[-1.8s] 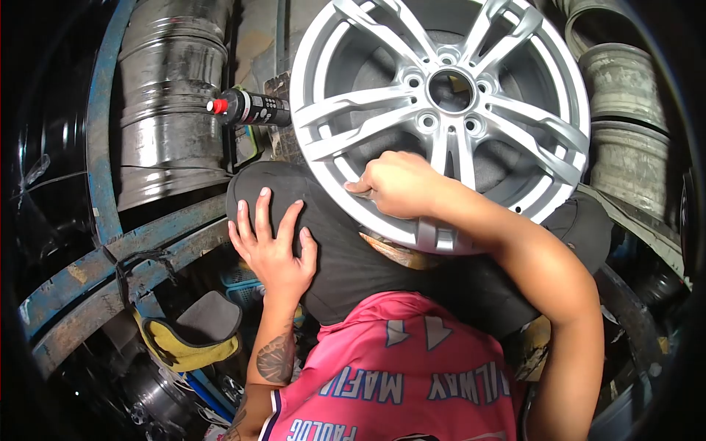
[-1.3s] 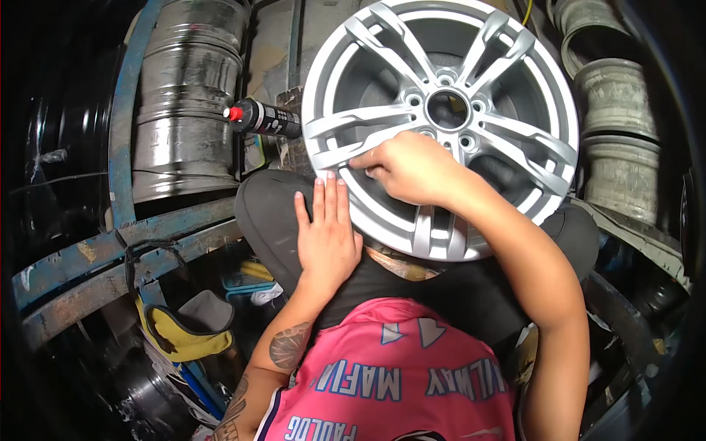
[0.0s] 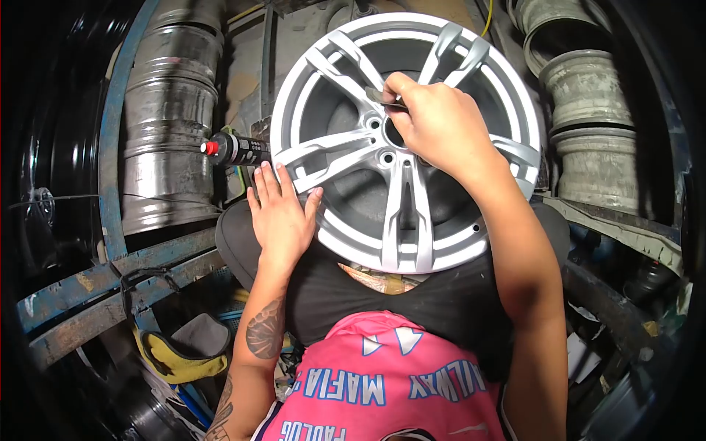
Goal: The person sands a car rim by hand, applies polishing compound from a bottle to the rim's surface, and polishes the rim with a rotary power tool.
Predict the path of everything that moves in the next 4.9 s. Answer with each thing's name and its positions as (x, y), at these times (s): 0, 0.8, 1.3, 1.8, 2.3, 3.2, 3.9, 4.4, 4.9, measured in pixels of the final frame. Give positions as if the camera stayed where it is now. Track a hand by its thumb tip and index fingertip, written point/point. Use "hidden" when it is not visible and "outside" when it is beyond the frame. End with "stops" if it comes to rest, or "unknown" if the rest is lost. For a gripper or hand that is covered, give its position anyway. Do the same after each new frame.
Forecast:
small gray sandpaper piece: (382, 99) (520, 136) (502, 42) (330, 186) (340, 245) (350, 235) (342, 249) (338, 246) (337, 243)
left hand: (317, 189)/(273, 165) (347, 140)/(324, 146) (363, 175)/(350, 182) (333, 250)/(336, 192) (321, 181)/(321, 151) (326, 208)/(325, 191) (331, 206)/(335, 183) (328, 203)/(331, 181) (328, 201)/(335, 180)
right hand: (397, 113)/(395, 97) (512, 138)/(510, 142) (486, 38)/(494, 42) (340, 207)/(339, 191) (354, 266)/(334, 249) (347, 247)/(347, 231) (344, 268)/(343, 256) (349, 264)/(333, 249) (352, 266)/(325, 247)

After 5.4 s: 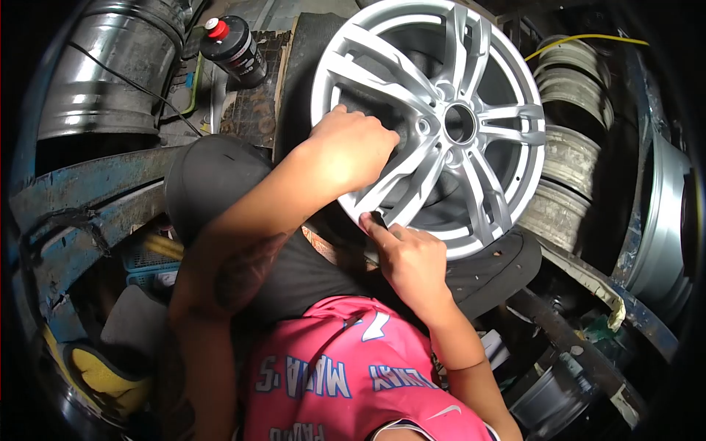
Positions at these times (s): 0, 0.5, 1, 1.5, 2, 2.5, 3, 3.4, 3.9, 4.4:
small gray sandpaper piece: (375, 219) (372, 216) (500, 169) (512, 142) (504, 146) (487, 146) (540, 142) (522, 138) (516, 141) (542, 119)
left hand: (371, 161)/(384, 142) (372, 157)/(382, 144) (366, 223)/(368, 171) (362, 224)/(377, 166) (413, 194)/(424, 132) (412, 196)/(414, 144) (416, 102)/(417, 83) (404, 101)/(390, 79) (403, 97)/(389, 78) (399, 141)/(383, 132)
right hand: (387, 244)/(366, 219) (384, 246)/(364, 214) (482, 186)/(484, 157) (500, 153)/(498, 139) (493, 161)/(492, 148) (476, 164)/(476, 148) (518, 145)/(536, 130) (504, 151)/(524, 131) (504, 156)/(518, 132) (531, 123)/(543, 109)

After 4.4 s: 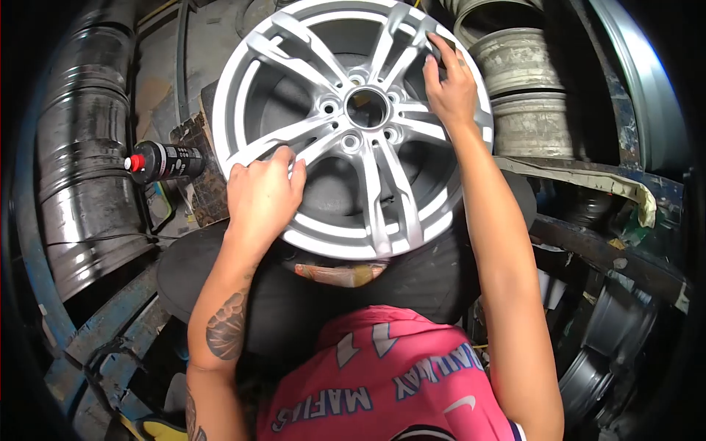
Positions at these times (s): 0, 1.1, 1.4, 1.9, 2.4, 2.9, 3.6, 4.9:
small gray sandpaper piece: (437, 44) (439, 55) (435, 55) (406, 63) (394, 63) (399, 58) (427, 66) (408, 48)
left hand: (300, 166)/(287, 165) (404, 278)/(382, 237) (327, 280)/(330, 236) (354, 277)/(340, 234) (265, 130)/(239, 107) (321, 145)/(303, 133) (321, 143)/(279, 153) (337, 174)/(297, 121)
right hand: (429, 56)/(430, 33) (444, 78)/(439, 70) (442, 77)/(436, 58) (415, 81)/(406, 60) (400, 76)/(393, 60) (403, 70)/(397, 54) (418, 75)/(417, 54) (410, 59)/(409, 77)

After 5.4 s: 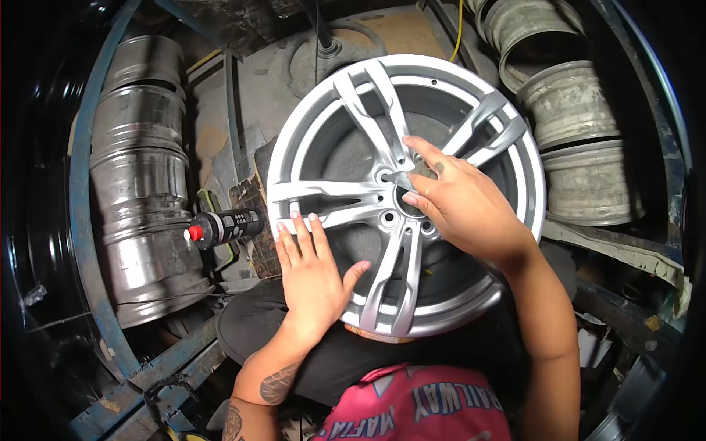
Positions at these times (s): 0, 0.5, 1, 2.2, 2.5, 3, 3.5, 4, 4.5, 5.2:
small gray sandpaper piece: (403, 181) (404, 185) (402, 189) (395, 197) (392, 197) (383, 194) (391, 193) (388, 191) (384, 189) (374, 199)
left hand: (362, 263)/(306, 219) (380, 261)/(350, 213) (383, 269)/(363, 217) (353, 254)/(338, 213) (345, 228)/(308, 188) (361, 222)/(350, 178) (337, 220)/(312, 179) (365, 216)/(323, 175) (323, 216)/(277, 187) (302, 212)/(267, 183)
right hand: (412, 202)/(411, 185) (411, 200)/(410, 186) (411, 204)/(408, 189) (409, 213)/(402, 196) (403, 212)/(396, 194) (398, 214)/(388, 194) (401, 211)/(395, 193) (405, 215)/(402, 201) (395, 207)/(387, 189) (378, 216)/(370, 196)

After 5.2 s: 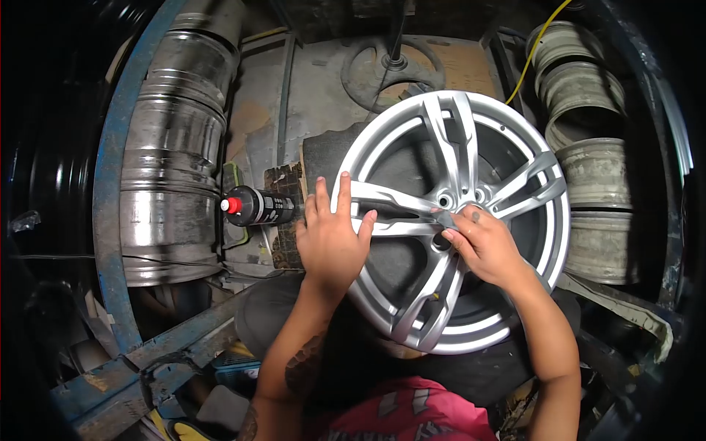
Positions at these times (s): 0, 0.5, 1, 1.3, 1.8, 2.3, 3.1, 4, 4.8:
small gray sandpaper piece: (446, 219) (442, 220) (407, 211) (368, 190) (366, 193) (369, 195) (391, 206) (460, 237) (463, 247)
left hand: (369, 214)/(341, 175) (382, 227)/(367, 184) (371, 225)/(323, 189) (364, 226)/(323, 187) (365, 222)/(323, 186) (365, 218)/(322, 183) (366, 224)/(337, 179) (350, 177)/(332, 185) (347, 174)/(328, 180)
right hand: (446, 235)/(442, 216) (446, 236)/(434, 211) (416, 226)/(402, 201) (387, 209)/(369, 186) (380, 222)/(366, 187) (377, 222)/(367, 183) (399, 223)/(397, 202) (454, 251)/(454, 238) (458, 257)/(455, 240)

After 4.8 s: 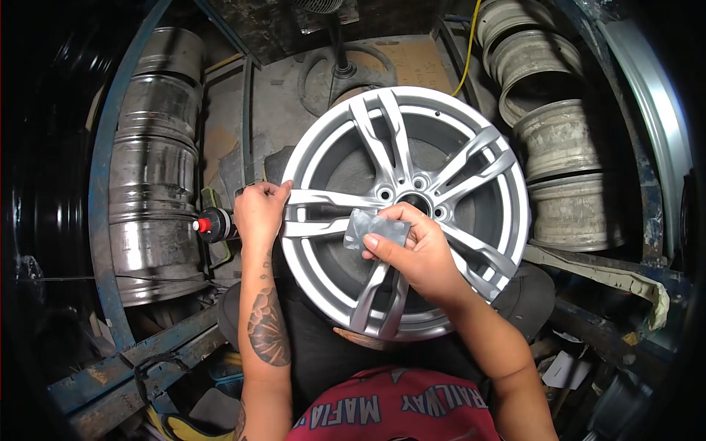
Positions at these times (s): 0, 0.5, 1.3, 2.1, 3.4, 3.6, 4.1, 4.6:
small gray sandpaper piece: (375, 232) (385, 248) (368, 242) (290, 182) stops
left hand: (286, 184)/(274, 192) (284, 185)/(276, 192) (282, 186)/(266, 183) (467, 228)/(461, 224) (454, 240)/(449, 238) stops
right hand: (369, 241)/(369, 227) (378, 247)/(360, 238) (359, 253)/(367, 244) (298, 187)/(292, 178) (291, 187)/(285, 182) (291, 188)/(285, 183) (286, 186)/(284, 181) (286, 185)/(289, 179)

